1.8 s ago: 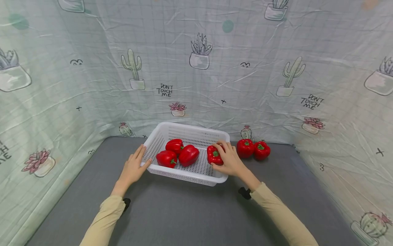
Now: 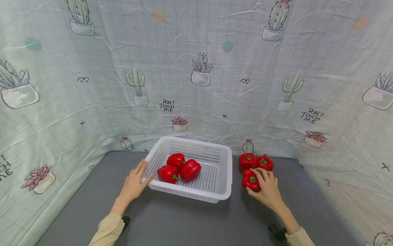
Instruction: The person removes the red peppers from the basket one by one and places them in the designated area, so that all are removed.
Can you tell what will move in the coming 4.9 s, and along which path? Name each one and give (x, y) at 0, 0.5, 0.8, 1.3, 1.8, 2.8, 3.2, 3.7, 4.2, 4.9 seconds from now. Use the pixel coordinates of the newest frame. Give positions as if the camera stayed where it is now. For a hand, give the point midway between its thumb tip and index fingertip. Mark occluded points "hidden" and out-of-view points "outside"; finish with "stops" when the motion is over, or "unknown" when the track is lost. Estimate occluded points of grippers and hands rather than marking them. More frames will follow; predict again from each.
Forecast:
right hand: (249, 180) (248, 180) (249, 178) (249, 176) (248, 176) (248, 176) (248, 173) (239, 175) (225, 178) (208, 175)

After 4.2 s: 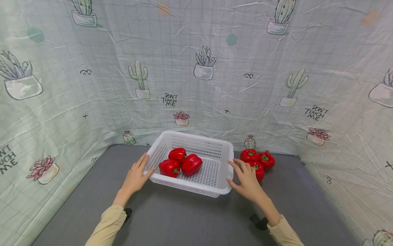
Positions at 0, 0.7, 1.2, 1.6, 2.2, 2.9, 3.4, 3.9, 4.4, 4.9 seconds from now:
right hand: (227, 172) (210, 169) (203, 161) (198, 148) (187, 154) (191, 164) (192, 164) (190, 165) (190, 162) (189, 161)

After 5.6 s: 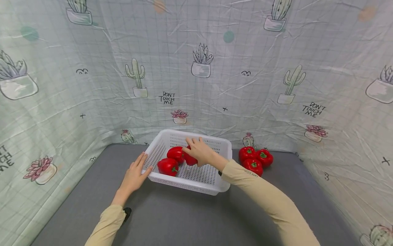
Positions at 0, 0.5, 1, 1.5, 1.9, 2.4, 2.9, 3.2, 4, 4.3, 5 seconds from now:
red bell pepper: (192, 156) (198, 158) (207, 163) (218, 166) (224, 164) (236, 165) (254, 169) (267, 170) (278, 173) (276, 173) (273, 172)
right hand: (189, 159) (195, 162) (204, 167) (213, 171) (219, 168) (232, 168) (251, 171) (262, 172) (277, 175) (275, 174) (274, 172)

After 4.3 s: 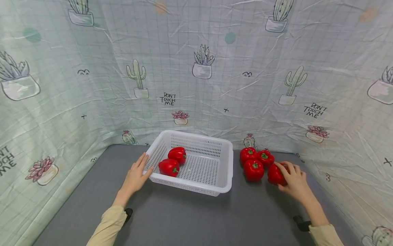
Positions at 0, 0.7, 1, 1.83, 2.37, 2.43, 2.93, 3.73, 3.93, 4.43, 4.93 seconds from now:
right hand: (277, 175) (275, 174) (273, 174) (271, 173) (271, 173) (271, 173) (270, 174) (250, 170) (244, 168) (221, 158) (196, 151)

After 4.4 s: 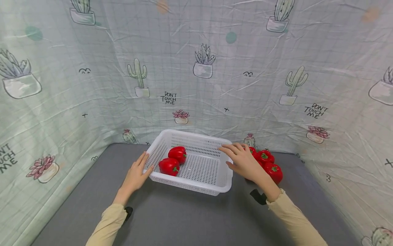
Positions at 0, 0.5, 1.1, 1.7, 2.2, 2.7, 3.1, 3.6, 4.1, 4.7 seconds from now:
right hand: (222, 158) (197, 151) (181, 145) (180, 145) (178, 150) (178, 157) stops

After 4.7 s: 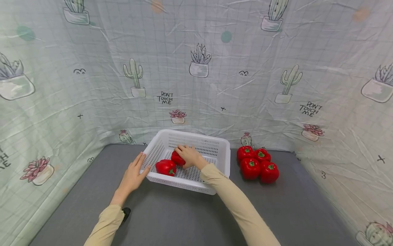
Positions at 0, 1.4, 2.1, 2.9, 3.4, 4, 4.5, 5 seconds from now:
red bell pepper: (179, 157) (185, 156) (195, 159) (210, 164) (222, 167) (240, 172) (249, 181) (252, 185)
right hand: (176, 159) (181, 161) (190, 161) (205, 166) (215, 167) (234, 173) (242, 183) (246, 188)

